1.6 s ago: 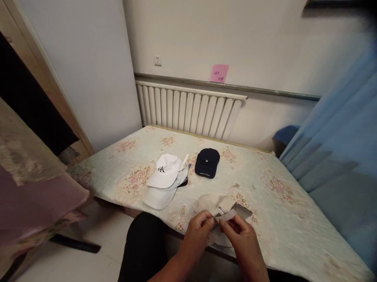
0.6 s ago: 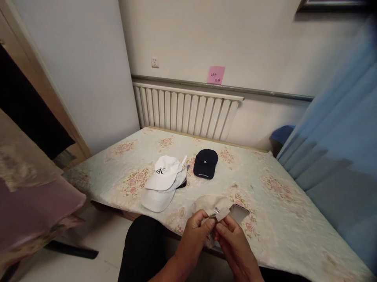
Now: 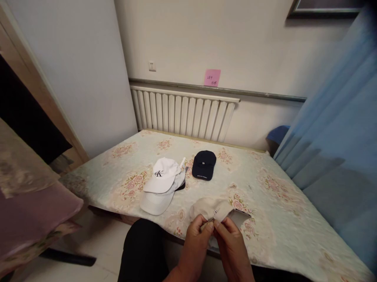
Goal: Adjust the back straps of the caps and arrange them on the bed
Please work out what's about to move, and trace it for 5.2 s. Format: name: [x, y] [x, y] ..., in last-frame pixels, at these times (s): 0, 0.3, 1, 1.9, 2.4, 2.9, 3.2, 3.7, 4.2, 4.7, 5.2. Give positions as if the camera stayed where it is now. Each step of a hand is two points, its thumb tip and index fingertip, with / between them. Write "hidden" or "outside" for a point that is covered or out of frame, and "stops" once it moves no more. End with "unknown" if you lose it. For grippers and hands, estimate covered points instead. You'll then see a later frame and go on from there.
beige baseball cap: [214, 215] [214, 212] [201, 210] [204, 221] [205, 221] [206, 220] [206, 221] [205, 220] [205, 221] [199, 212] [198, 199]
left hand: [212, 223]/[212, 229] [213, 225]/[219, 222] [203, 218]/[207, 223] [201, 227]/[205, 213] [206, 225]/[205, 221] [207, 227]/[207, 228] [205, 228]/[205, 224] [205, 230]/[205, 228] [203, 231]/[201, 229] [213, 241]/[218, 231] [210, 212]/[210, 210]
right hand: [215, 220]/[213, 217] [222, 199]/[221, 200] [212, 204]/[210, 202] [212, 221]/[209, 219] [209, 225]/[208, 223] [211, 229]/[214, 229] [212, 232]/[214, 231] [210, 231]/[213, 232] [209, 230]/[211, 230] [211, 212]/[213, 210] [207, 215]/[208, 213]

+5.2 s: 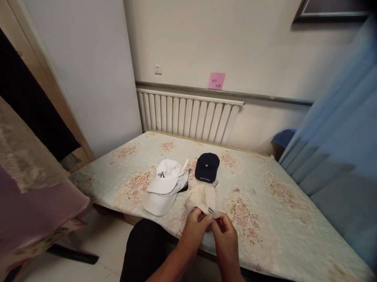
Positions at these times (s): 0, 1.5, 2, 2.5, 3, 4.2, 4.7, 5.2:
beige baseball cap: [201, 201] [212, 205] [214, 205] [214, 207] stops
left hand: [214, 215]/[214, 212] [210, 220]/[215, 219] [211, 217]/[208, 213] [215, 223]/[213, 221] [215, 223]/[211, 222] [214, 220]/[209, 223] [211, 214]/[212, 224] [212, 222]/[208, 224]
right hand: [210, 218]/[211, 215] [223, 213]/[226, 203] [222, 215]/[225, 203] [219, 218]/[218, 210] [220, 218]/[217, 210] [223, 227]/[217, 220] [217, 220]/[215, 213] [217, 220]/[216, 213]

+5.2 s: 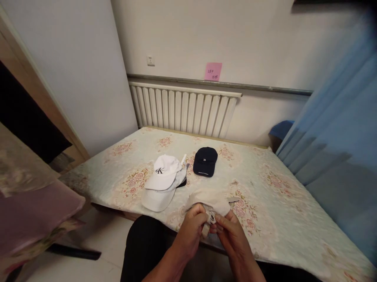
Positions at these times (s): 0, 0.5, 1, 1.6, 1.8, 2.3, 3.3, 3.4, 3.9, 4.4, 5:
right hand: [215, 215]/[215, 208] [214, 216]/[212, 200] [211, 217]/[210, 204] [209, 217]/[208, 209] [210, 216]/[209, 210] [209, 216]/[209, 210] [208, 220]/[209, 212] stops

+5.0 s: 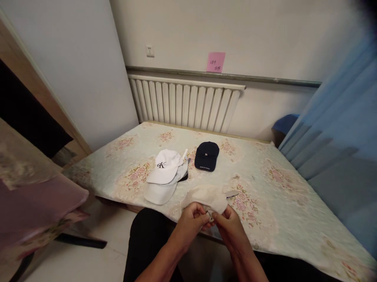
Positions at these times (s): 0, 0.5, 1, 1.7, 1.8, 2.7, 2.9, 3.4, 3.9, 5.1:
beige baseball cap: [207, 198] [206, 198] [203, 202] [203, 204] [203, 204] [202, 203] [201, 203] [200, 205] [199, 205] [205, 200]
left hand: [211, 216]/[204, 214] [205, 207]/[202, 211] [210, 215]/[210, 210] [207, 209]/[214, 226] [208, 210]/[213, 224] [209, 216]/[211, 215] [210, 217]/[210, 214] [208, 217]/[209, 215] [208, 215]/[210, 217] [204, 200]/[205, 205]
right hand: [210, 212]/[211, 204] [211, 220]/[208, 205] [211, 220]/[210, 208] [213, 217]/[211, 207] [213, 217]/[211, 207] [210, 219]/[209, 211] [209, 220]/[208, 211] [208, 218]/[208, 209] [208, 216]/[209, 208] [223, 189]/[216, 185]

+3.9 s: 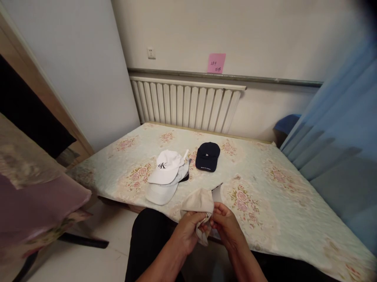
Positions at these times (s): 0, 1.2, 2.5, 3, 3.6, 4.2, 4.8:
beige baseball cap: [200, 204] [206, 199] [212, 234] [209, 232] [215, 199] [219, 201] [218, 201]
left hand: [209, 215]/[211, 217] [205, 200]/[206, 205] [205, 200]/[201, 206] [205, 208]/[205, 209] [206, 208]/[208, 204] [208, 213]/[212, 202] [208, 218]/[212, 207]
right hand: [209, 215]/[210, 208] [224, 189]/[217, 185] [218, 201]/[216, 207] [214, 199]/[209, 200] [216, 197]/[211, 198] [211, 205]/[208, 200] [211, 205]/[207, 205]

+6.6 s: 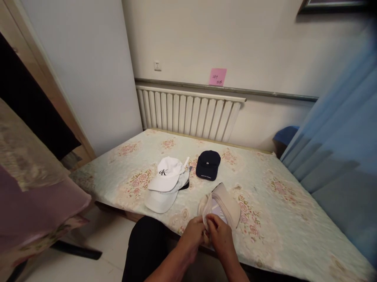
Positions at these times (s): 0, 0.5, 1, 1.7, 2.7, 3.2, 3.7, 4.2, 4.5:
beige baseball cap: [219, 211] [218, 210] [218, 215] [216, 210] [209, 209] [207, 201] [206, 198] [208, 199] [210, 196]
right hand: [210, 219]/[205, 219] [213, 223]/[209, 217] [216, 219]/[215, 221] [218, 201]/[221, 199] [230, 196]/[234, 194] [230, 203]/[231, 195] [231, 204]/[230, 195] [235, 204]/[233, 194] [237, 203]/[235, 193]

